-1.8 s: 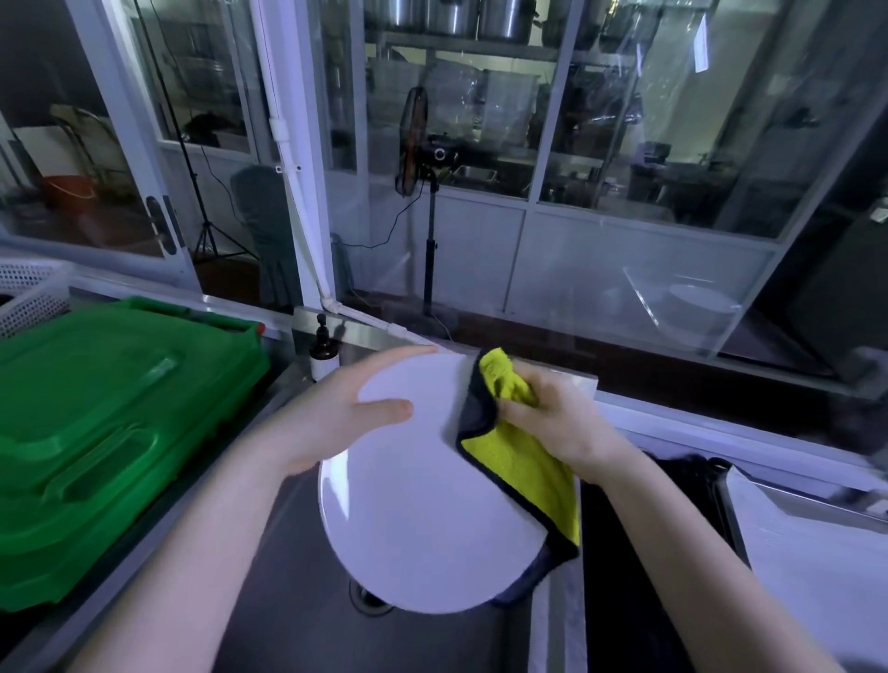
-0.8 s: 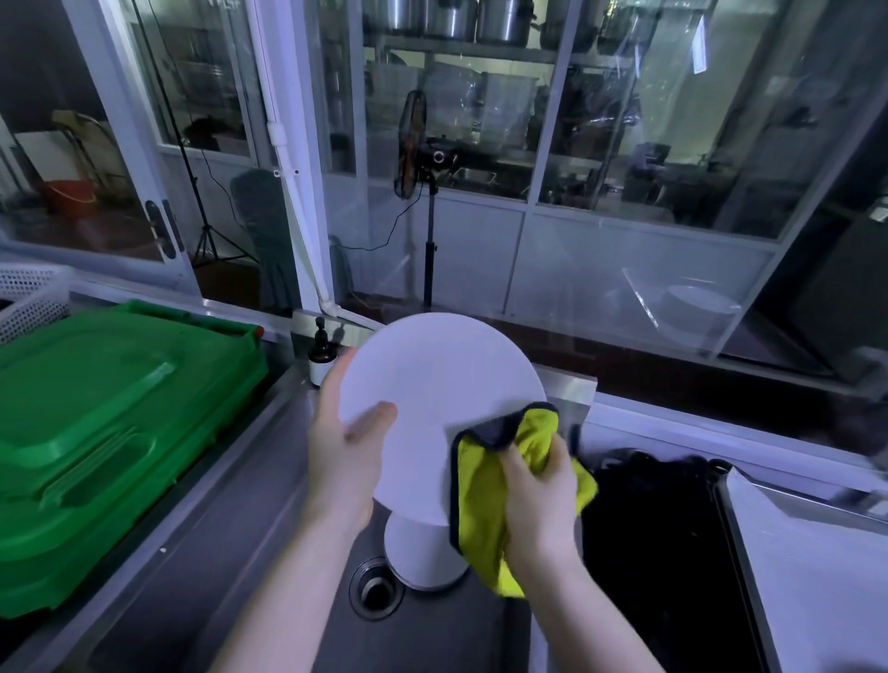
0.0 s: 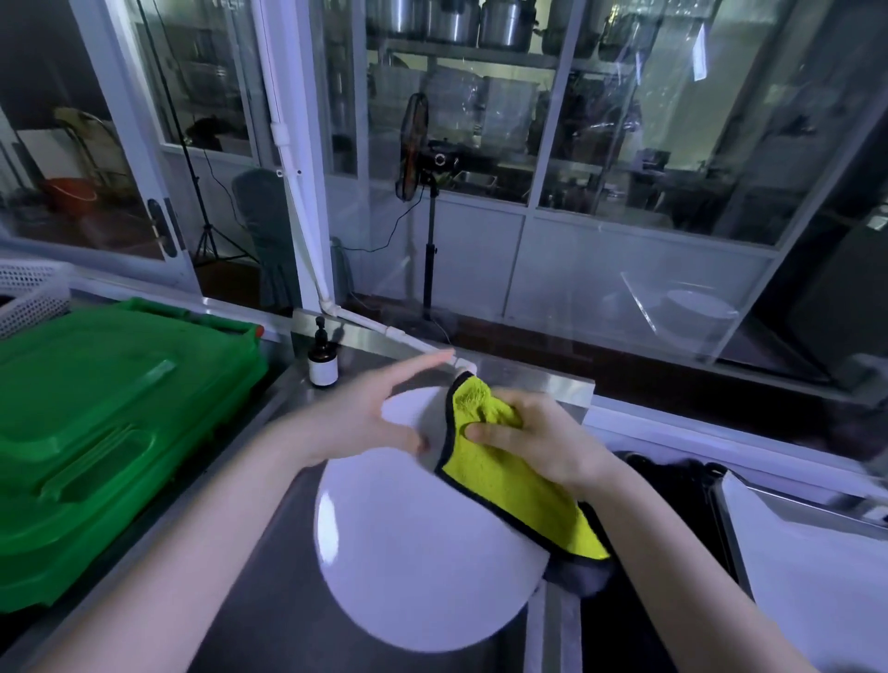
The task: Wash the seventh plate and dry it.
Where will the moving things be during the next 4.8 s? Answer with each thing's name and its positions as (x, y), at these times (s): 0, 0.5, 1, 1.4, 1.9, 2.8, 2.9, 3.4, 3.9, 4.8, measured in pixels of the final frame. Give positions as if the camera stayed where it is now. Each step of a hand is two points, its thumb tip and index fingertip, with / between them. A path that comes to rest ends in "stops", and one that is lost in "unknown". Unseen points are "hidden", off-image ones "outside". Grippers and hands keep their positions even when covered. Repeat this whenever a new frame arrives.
white round plate: (434, 519) (458, 407) (467, 398) (445, 462) (468, 398) (427, 436) (417, 442) (436, 427) (439, 421) (428, 427)
yellow and black cloth: (516, 479) (492, 505) (517, 474) (532, 491) (501, 490) (471, 448) (450, 457) (465, 452) (472, 434) (472, 507)
left hand: (430, 446)/(464, 356) (403, 378)/(385, 330) (409, 402)/(380, 352) (418, 412)/(437, 334) (413, 392)/(382, 337) (401, 364)/(403, 379) (410, 390)/(409, 393) (413, 397)/(396, 366) (395, 386)/(391, 352) (366, 382)/(355, 337)
right hand: (463, 434)/(466, 432) (523, 398)/(523, 394) (529, 403)/(528, 405) (504, 410)/(504, 400) (521, 411)/(524, 405) (488, 459)/(473, 450) (480, 472)/(452, 454) (426, 470)/(411, 413) (422, 447)/(403, 385) (501, 426)/(507, 367)

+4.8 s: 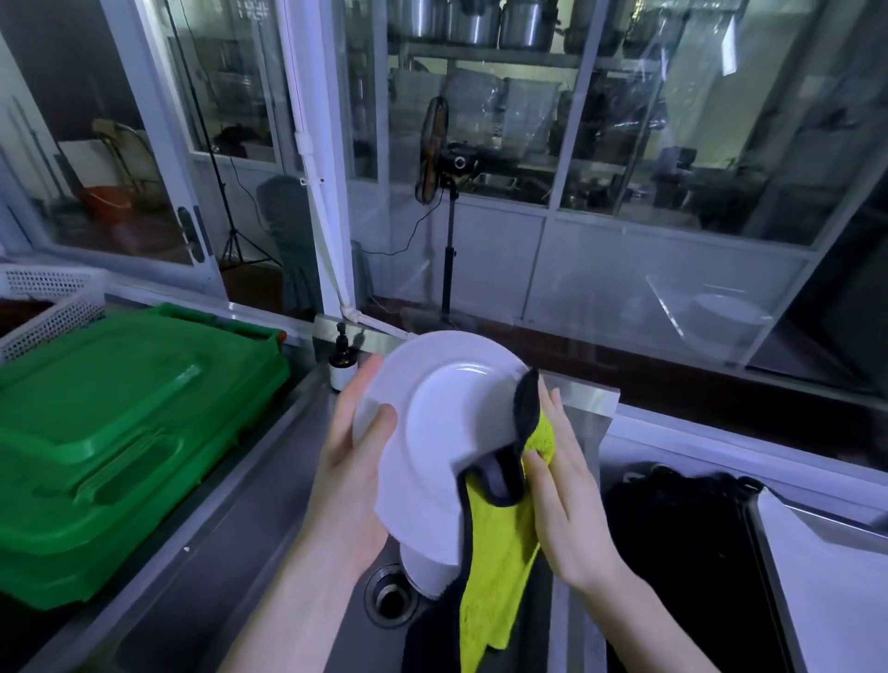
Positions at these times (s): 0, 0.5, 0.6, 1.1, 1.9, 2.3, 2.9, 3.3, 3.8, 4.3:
white round plate: (451, 444) (459, 447) (458, 450) (462, 463) (433, 405) (428, 404) (437, 410) (456, 462) (434, 461) (396, 438)
yellow and black cloth: (497, 527) (558, 525) (543, 539) (540, 491) (497, 485) (490, 507) (456, 493) (536, 460) (506, 463) (445, 468)
left hand: (389, 396)/(378, 352) (402, 396)/(385, 355) (405, 399)/(385, 358) (416, 400)/(404, 338) (372, 370)/(353, 336) (354, 366)/(336, 339) (365, 373)/(348, 337) (411, 398)/(381, 336) (371, 394)/(347, 341) (356, 398)/(345, 364)
right hand: (526, 444)/(533, 383) (540, 413)/(536, 356) (552, 436)/(551, 377) (497, 383)/(471, 333) (453, 548)/(447, 455) (507, 468)/(502, 399) (433, 526)/(413, 454) (506, 374)/(481, 347) (494, 399)/(480, 347) (421, 415)/(411, 371)

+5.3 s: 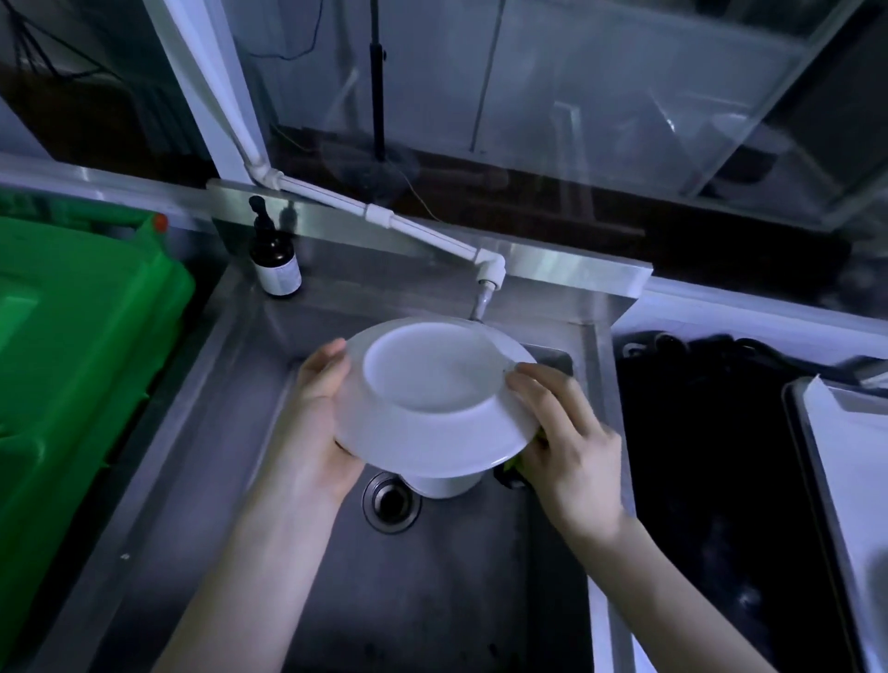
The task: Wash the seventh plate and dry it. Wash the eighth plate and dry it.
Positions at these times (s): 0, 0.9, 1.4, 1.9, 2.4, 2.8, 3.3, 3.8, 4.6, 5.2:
white round plate: (437, 397) (573, 423) outside outside outside outside outside outside hidden hidden
yellow and black cloth: (516, 468) (669, 575) outside outside outside outside outside outside (585, 511) (581, 520)
left hand: (351, 356)/(347, 341) (476, 388)/(491, 354) outside outside outside outside (881, 611)/outside (508, 535)/(527, 515) (403, 459)/(392, 434) (402, 457)/(398, 435)
right hand: (535, 419)/(517, 376) (676, 464)/(689, 437) outside outside outside outside outside (700, 552)/(689, 524) (481, 458)/(483, 438) (474, 466)/(482, 453)

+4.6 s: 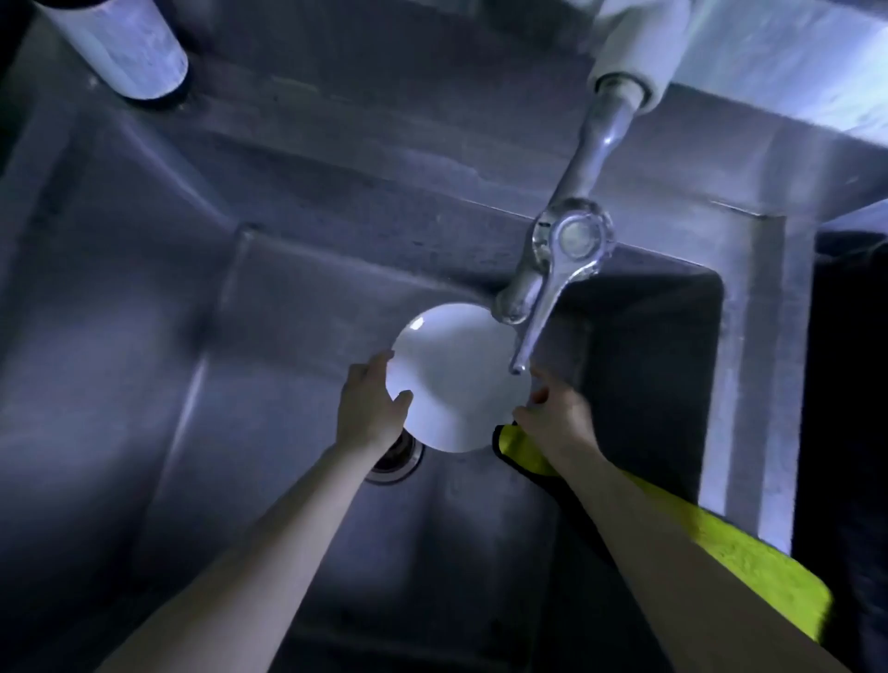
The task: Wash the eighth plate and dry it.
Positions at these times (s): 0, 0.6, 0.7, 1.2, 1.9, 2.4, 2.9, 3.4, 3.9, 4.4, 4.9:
white round plate: (458, 377) (459, 379) (455, 381) (456, 435) outside hidden hidden hidden hidden hidden hidden
yellow and black cloth: (673, 527) (657, 527) (660, 531) (652, 567) hidden hidden hidden hidden hidden hidden hidden
left hand: (402, 397)/(390, 356) (402, 391)/(399, 356) (400, 388)/(394, 354) (395, 439)/(371, 377) unknown
right hand: (517, 411)/(524, 377) (505, 412)/(519, 393) (505, 413)/(521, 392) (528, 471)/(556, 435) unknown

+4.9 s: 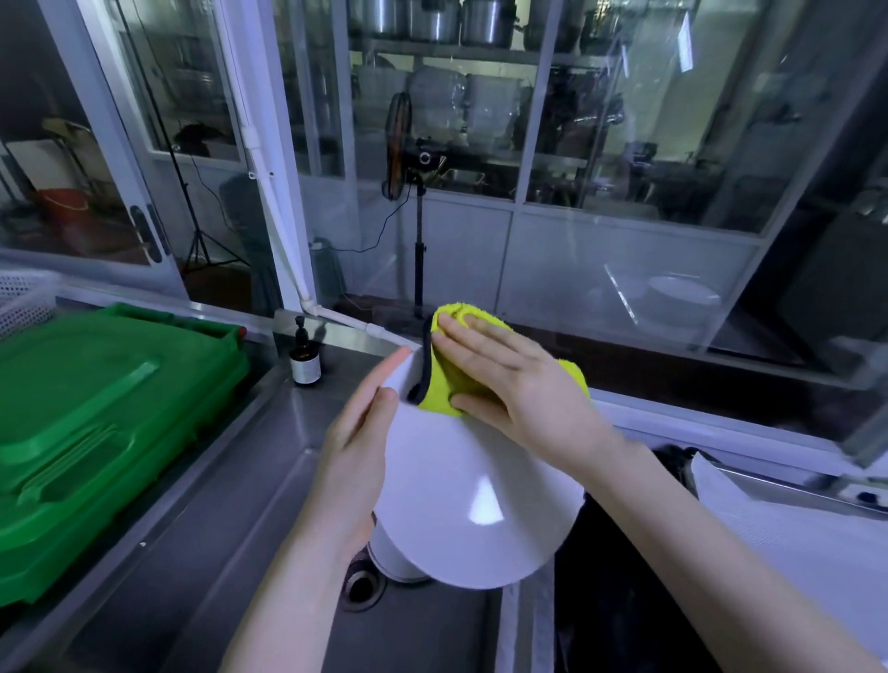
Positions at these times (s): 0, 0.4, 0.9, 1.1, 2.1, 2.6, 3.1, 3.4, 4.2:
white round plate: (475, 465) (445, 431) (452, 440) (441, 426) (463, 511) (451, 428) (444, 440) (450, 438) (444, 457)
yellow and black cloth: (479, 364) (546, 472) (528, 416) (543, 444) (519, 426) (517, 484) (528, 470) (526, 510) (540, 465)
left hand: (386, 385)/(405, 344) (351, 398)/(358, 357) (351, 382)/(365, 348) (344, 396)/(351, 361) (427, 394)/(458, 368) (398, 420)/(366, 385) (385, 401)/(378, 353) (399, 396)/(390, 347) (397, 384)/(394, 351)
right hand: (455, 397)/(442, 335) (517, 395)/(518, 393) (482, 349)/(513, 368) (507, 383)/(517, 382) (480, 405)/(492, 410) (526, 418)/(521, 433) (514, 407)/(523, 421) (519, 377)/(529, 394) (500, 384)/(504, 394)

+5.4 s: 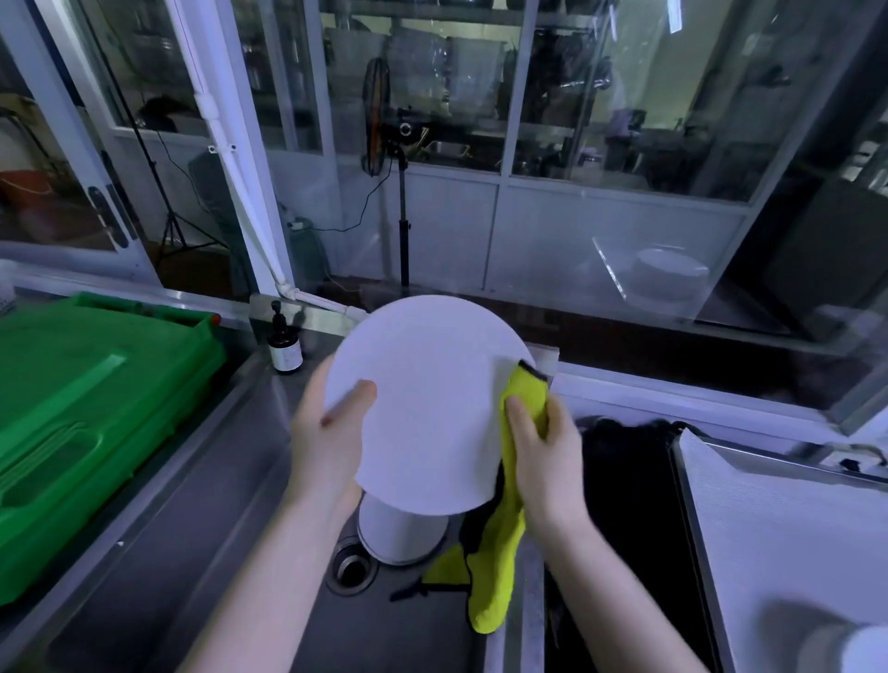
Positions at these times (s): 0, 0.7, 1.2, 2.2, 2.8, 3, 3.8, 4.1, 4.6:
white round plate: (431, 405) (427, 443) (421, 421) (412, 455) (427, 480) (411, 456) (404, 443) (401, 416) (388, 411)
yellow and black cloth: (502, 500) (527, 441) (510, 483) (515, 451) (509, 423) (511, 466) (457, 483) (441, 477) (432, 497)
left hand: (368, 387)/(361, 345) (365, 367)/(358, 336) (387, 362)/(387, 301) (394, 361)/(382, 293) (410, 390)/(433, 340) (371, 361)/(369, 310) (369, 427)/(361, 384) (341, 395)/(328, 347) (327, 391)/(309, 340)
right hand: (513, 395)/(515, 416) (500, 378)/(507, 399) (499, 354)/(512, 369) (465, 360)/(486, 377) (465, 381)/(485, 390) (465, 375)/(492, 391) (414, 498)/(400, 460) (421, 488)/(413, 456) (411, 455)/(409, 456)

